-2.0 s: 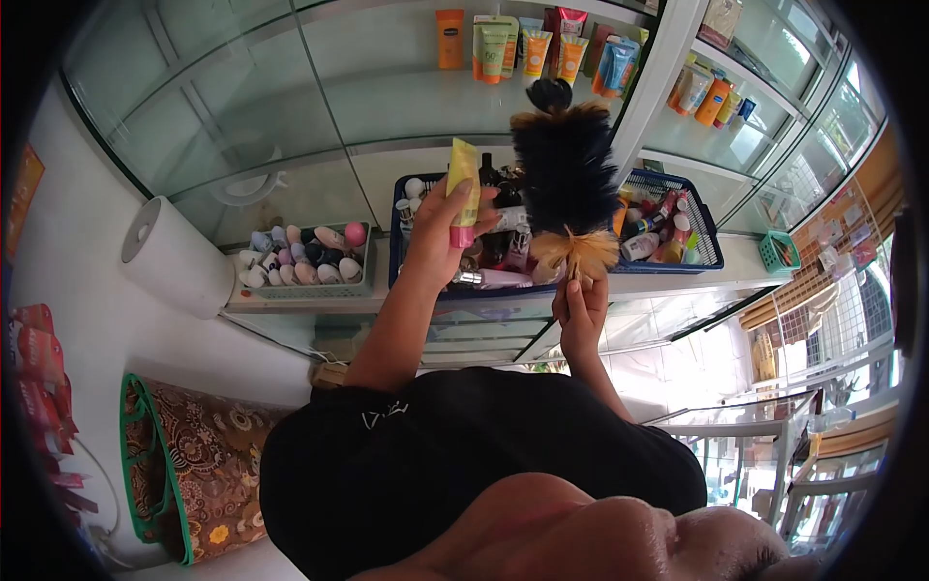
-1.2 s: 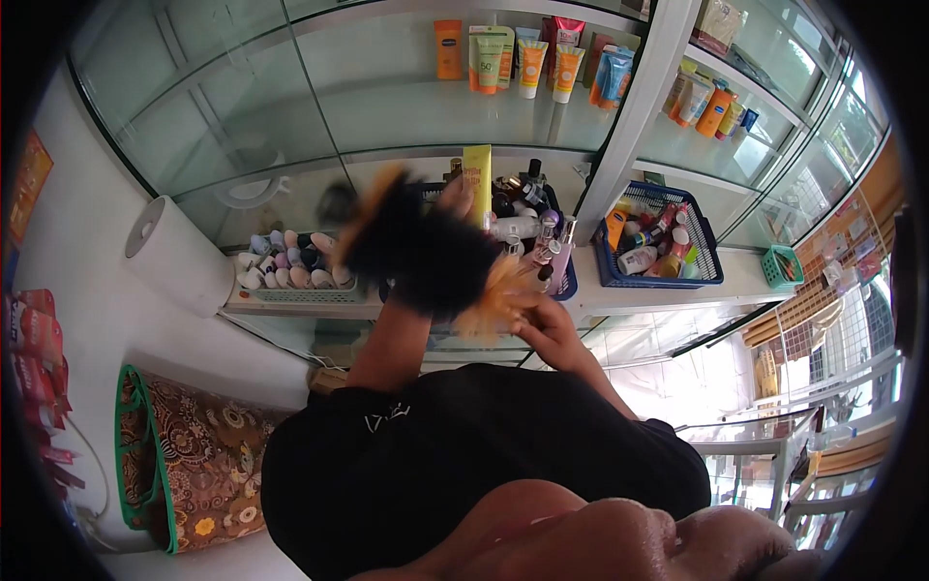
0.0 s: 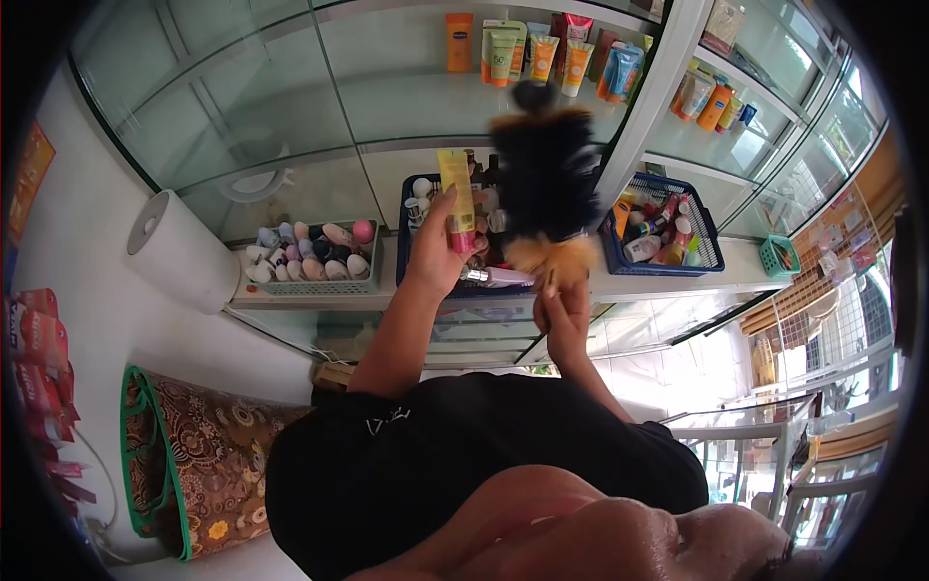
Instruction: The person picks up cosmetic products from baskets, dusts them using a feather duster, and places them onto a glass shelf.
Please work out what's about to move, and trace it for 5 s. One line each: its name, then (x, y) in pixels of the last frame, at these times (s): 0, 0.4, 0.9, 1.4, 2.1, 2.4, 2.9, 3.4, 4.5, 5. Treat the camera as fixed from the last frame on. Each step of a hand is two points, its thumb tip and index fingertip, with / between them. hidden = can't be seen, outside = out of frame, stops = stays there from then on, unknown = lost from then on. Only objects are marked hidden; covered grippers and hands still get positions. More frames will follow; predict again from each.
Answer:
black and tan feather duster: (547, 182) (464, 222) (438, 241) (575, 185) (570, 182) (423, 271) (542, 191) (521, 194) (449, 255) (582, 149)
yellow tube with pink cap: (457, 198) (457, 193) (457, 187) (449, 213) (455, 216) (460, 206) (450, 222) (448, 224) (494, 168) (499, 156)
left hand: (445, 192)/(472, 179) (454, 202)/(467, 186) (439, 206)/(459, 189) (430, 207)/(464, 194) (435, 206)/(470, 194) (444, 210)/(477, 197) (437, 205)/(471, 199) (433, 199)/(473, 202) (486, 172)/(473, 156) (463, 136)/(481, 136)
right hand: (548, 290)/(554, 264) (516, 316)/(515, 291) (499, 332)/(497, 304) (564, 288)/(578, 263) (564, 294)/(578, 268) (505, 349)/(498, 323) (548, 303)/(557, 276) (549, 303)/(558, 274) (548, 312)/(543, 286) (600, 257)/(603, 234)

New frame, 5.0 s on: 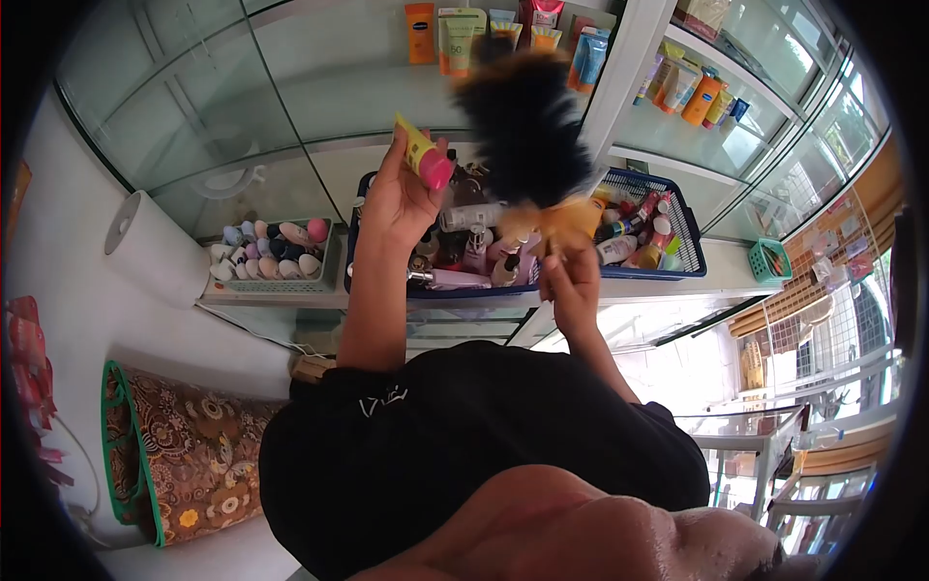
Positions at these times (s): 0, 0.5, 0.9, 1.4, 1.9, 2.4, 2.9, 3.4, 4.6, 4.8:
black and tan feather duster: (530, 142) (560, 142) (399, 277) (517, 243) (516, 241) (510, 235) (704, 250) (752, 251) (762, 260) (755, 249)
yellow tube with pink cap: (424, 154) (426, 163) (367, 142) (395, 46) (413, 41) stops
dark red cosmetic box: (644, 208) (644, 208) (644, 208) (644, 208) (644, 208) (644, 208) (644, 208) (644, 208) (651, 198) (673, 199)
left hand: (392, 134)/(415, 132) (394, 145)/(422, 141) (355, 120)/(381, 117) (405, 48)/(386, 45) (419, 49)/(403, 40) (423, 57)/(405, 40) (411, 19)/(405, 17) (691, 204)/(683, 187) (640, 205)/(630, 203) (672, 212)/(658, 204)
right hand: (548, 262)/(552, 237) (571, 255)/(578, 232) (490, 339)/(480, 317) (546, 341)/(547, 316) (542, 340)/(544, 318) (536, 331)/(537, 313) (658, 329)/(666, 316) (721, 316)/(725, 303) (738, 318)/(741, 307) (734, 313)/(734, 302)

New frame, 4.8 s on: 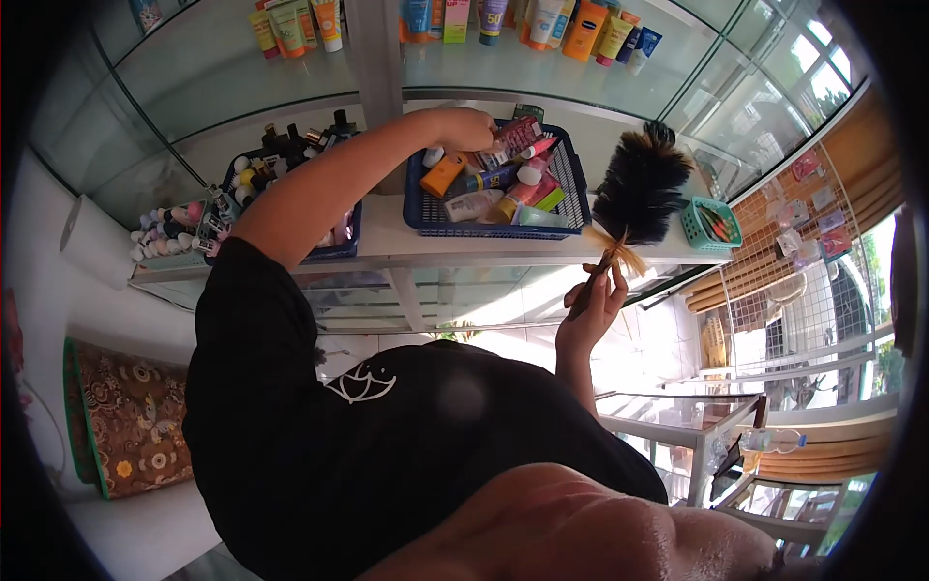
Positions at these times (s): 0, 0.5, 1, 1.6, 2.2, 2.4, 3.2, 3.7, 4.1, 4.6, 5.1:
black and tan feather duster: (639, 193) (504, 128) (257, 180) (252, 162) (250, 153) (228, 168) (245, 158) (167, 257) (239, 164) (223, 173) (173, 261)
dark red cosmetic box: (514, 138) (343, 116) (250, 149) (182, 185) (176, 184) (176, 182) (177, 183) (196, 184) (188, 190) (198, 190) (208, 190)
left hand: (503, 151)/(495, 146) (318, 137)/(345, 119) (200, 175)/(219, 156) (170, 198)/(191, 175) (165, 196)/(183, 175) (165, 196)/(186, 173) (164, 196)/(186, 172) (180, 195)/(203, 174) (173, 202)/(196, 181) (184, 205)/(205, 185) (195, 206)/(210, 184)
right hand: (606, 278)/(611, 264) (490, 236)/(501, 217) (294, 270)/(294, 244) (253, 267)/(263, 240) (241, 259)/(254, 239) (233, 272)/(243, 249) (241, 266)/(254, 243) (208, 302)/(204, 282) (241, 270)/(250, 248) (239, 269)/(245, 249) (222, 310)/(214, 286)

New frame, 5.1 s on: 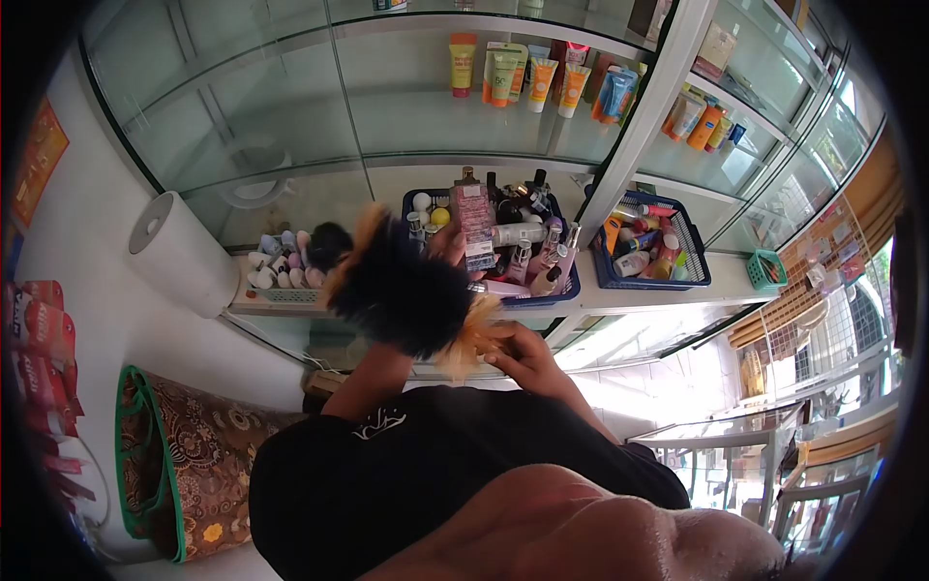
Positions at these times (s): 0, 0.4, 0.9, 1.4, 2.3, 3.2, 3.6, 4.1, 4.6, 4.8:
black and tan feather duster: (406, 298) (520, 201) (513, 208) (493, 218) (490, 221) (410, 297) (517, 215) (569, 218) (514, 253) (574, 240)
dark red cosmetic box: (473, 225) (461, 225) (458, 231) (450, 232) (435, 234) (439, 229) (445, 243) (450, 246) (441, 280) (473, 278)
left hand: (459, 240)/(463, 218) (448, 235)/(460, 222) (446, 238)/(459, 224) (442, 245)/(452, 229) (425, 239)/(441, 220) (415, 245)/(439, 229) (429, 250)/(444, 236) (454, 265)/(431, 240) (460, 283)/(449, 263) (467, 285)/(459, 269)
right hand: (491, 354)/(487, 328) (538, 304)/(542, 281) (531, 309)/(538, 290) (522, 317)/(531, 295) (525, 320)/(530, 295) (503, 353)/(492, 332) (533, 317)/(542, 293) (572, 316)/(577, 295) (548, 351)/(548, 331) (575, 343)/(580, 322)

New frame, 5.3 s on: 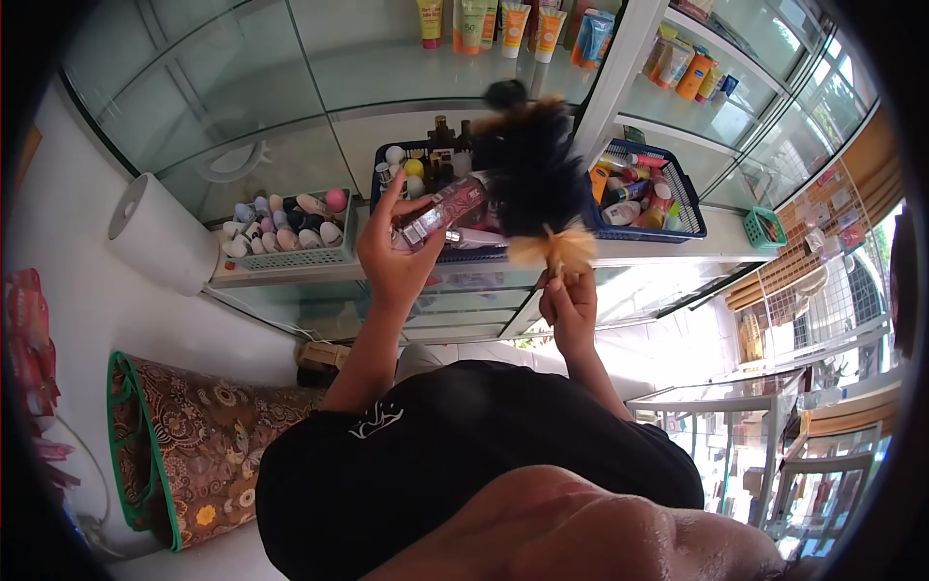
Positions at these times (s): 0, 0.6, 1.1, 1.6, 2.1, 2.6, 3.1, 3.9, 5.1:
black and tan feather duster: (534, 174) (494, 185) (438, 257) (442, 273) (500, 190) (578, 165) (458, 238) (555, 166) (456, 243)
dark red cosmetic box: (441, 212) (435, 218) (474, 194) (468, 204) (442, 225) (459, 196) (462, 166) (457, 206) (433, 42)
left hand: (442, 225)/(398, 171) (461, 216)/(392, 161) (450, 201)/(384, 163) (463, 222)/(375, 174) (468, 220)/(374, 172) (446, 201)/(441, 176) (428, 198)/(468, 189) (428, 194)/(470, 190) (446, 31)/(426, 31)
right hand: (554, 281)/(560, 261) (540, 282)/(541, 259) (521, 312)/(514, 291) (527, 319)/(520, 294) (548, 286)/(546, 262) (585, 260)/(589, 240) (538, 307)/(534, 282) (570, 268)/(577, 248) (542, 315)/(538, 292)

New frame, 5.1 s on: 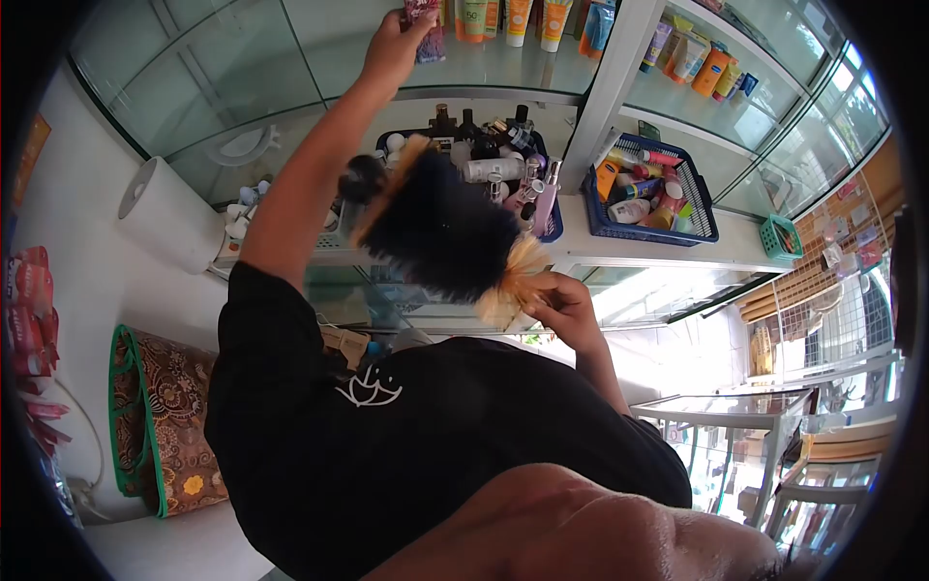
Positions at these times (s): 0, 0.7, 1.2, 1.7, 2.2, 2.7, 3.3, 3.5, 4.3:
black and tan feather duster: (440, 232) (500, 200) (478, 206) (544, 191) (695, 252) (743, 218) (757, 216) (757, 214) (701, 151)
pink Pond's tube: (671, 202) (671, 202) (671, 202) (671, 202) (671, 202) (671, 202) (681, 200) (679, 199) (646, 150)
left hand: (435, 17)/(420, 19) (443, 19)/(422, 9) (439, 24)/(416, 6) (455, 14)/(444, 0) (573, 100)/(580, 95) (701, 172)/(690, 163) (689, 195)/(672, 184) (681, 191)/(668, 175) (663, 177)/(653, 151)
right hand: (526, 312)/(523, 288) (550, 286)/(553, 265) (525, 299)/(529, 278) (550, 294)/(566, 274) (646, 296)/(664, 291) (712, 263)/(720, 256) (732, 262)/(737, 254) (732, 258)/(738, 251) (689, 237)/(703, 213)

